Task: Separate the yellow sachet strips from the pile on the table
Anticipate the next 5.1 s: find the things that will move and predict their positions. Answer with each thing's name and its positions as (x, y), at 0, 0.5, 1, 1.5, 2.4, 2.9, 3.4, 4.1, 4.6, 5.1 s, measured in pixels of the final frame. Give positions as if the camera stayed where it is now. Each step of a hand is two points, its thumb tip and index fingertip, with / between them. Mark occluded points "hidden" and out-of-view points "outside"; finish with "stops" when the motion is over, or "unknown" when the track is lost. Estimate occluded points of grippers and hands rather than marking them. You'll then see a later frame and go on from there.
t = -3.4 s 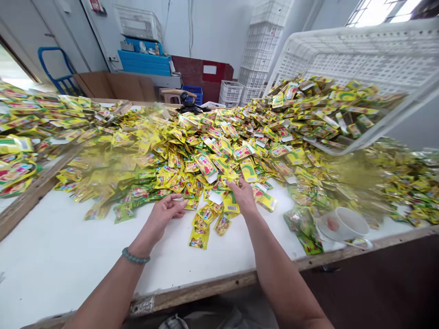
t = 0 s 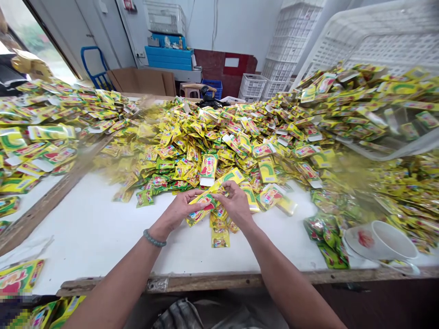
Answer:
yellow-green printed snack box: (202, 207) (210, 205) (205, 203) (196, 209) (198, 194) (203, 205) (202, 209) (196, 207) hidden hidden
left hand: (209, 204)/(209, 194) (206, 198)/(206, 189) (202, 202)/(204, 191) (204, 204)/(203, 195) (199, 186)/(194, 179) (208, 198)/(205, 188) (206, 194)/(200, 190) (199, 189)/(194, 187) unknown

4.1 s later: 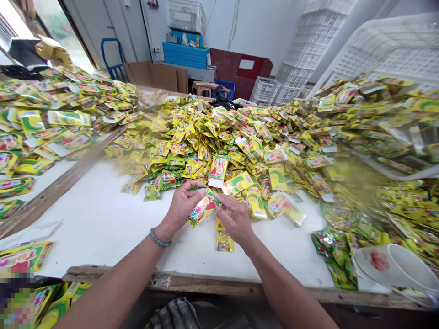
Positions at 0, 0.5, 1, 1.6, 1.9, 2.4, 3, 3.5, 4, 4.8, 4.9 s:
yellow-green printed snack box: (256, 204) (255, 201) (255, 199) (197, 200) (186, 207) (182, 194) (187, 211) (165, 190) (185, 209) (191, 216) (191, 216)
small yellow sachet: hidden hidden hidden hidden (223, 210) (207, 187) (200, 193) hidden hidden hidden hidden
small green sachet: hidden hidden hidden hidden hidden hidden hidden hidden (207, 188) (204, 201) hidden
right hand: (216, 206)/(209, 192) (236, 192)/(232, 190) (254, 208)/(262, 196) (226, 223)/(220, 211) (230, 203)/(226, 202) (213, 185)/(210, 181) (211, 192)/(200, 192) (194, 189)/(186, 183) (214, 188)/(216, 188) (206, 198)/(206, 203) (204, 199)/(204, 204)

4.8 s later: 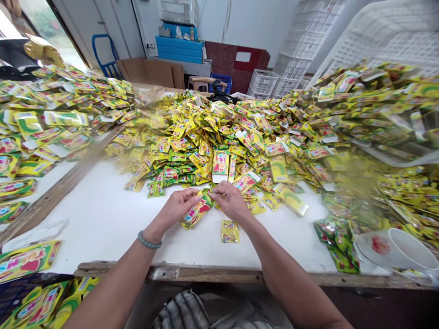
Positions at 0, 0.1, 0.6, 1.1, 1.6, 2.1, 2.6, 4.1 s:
yellow-green printed snack box: (196, 210) (195, 211) (197, 212) (196, 198) (195, 204) (196, 207) stops
left hand: (204, 198)/(207, 194) (204, 198)/(207, 194) (204, 198)/(207, 195) (197, 185)/(195, 179) (196, 186)/(197, 185) (199, 189)/(192, 185) (203, 194)/(199, 189) (200, 196)/(200, 192)
right hand: (209, 193)/(210, 198) (208, 194)/(207, 198) (207, 198)/(207, 204) (206, 192)/(207, 185) (203, 192)/(202, 196) (206, 192)/(203, 198) (206, 200)/(204, 197) (208, 203)/(203, 202)

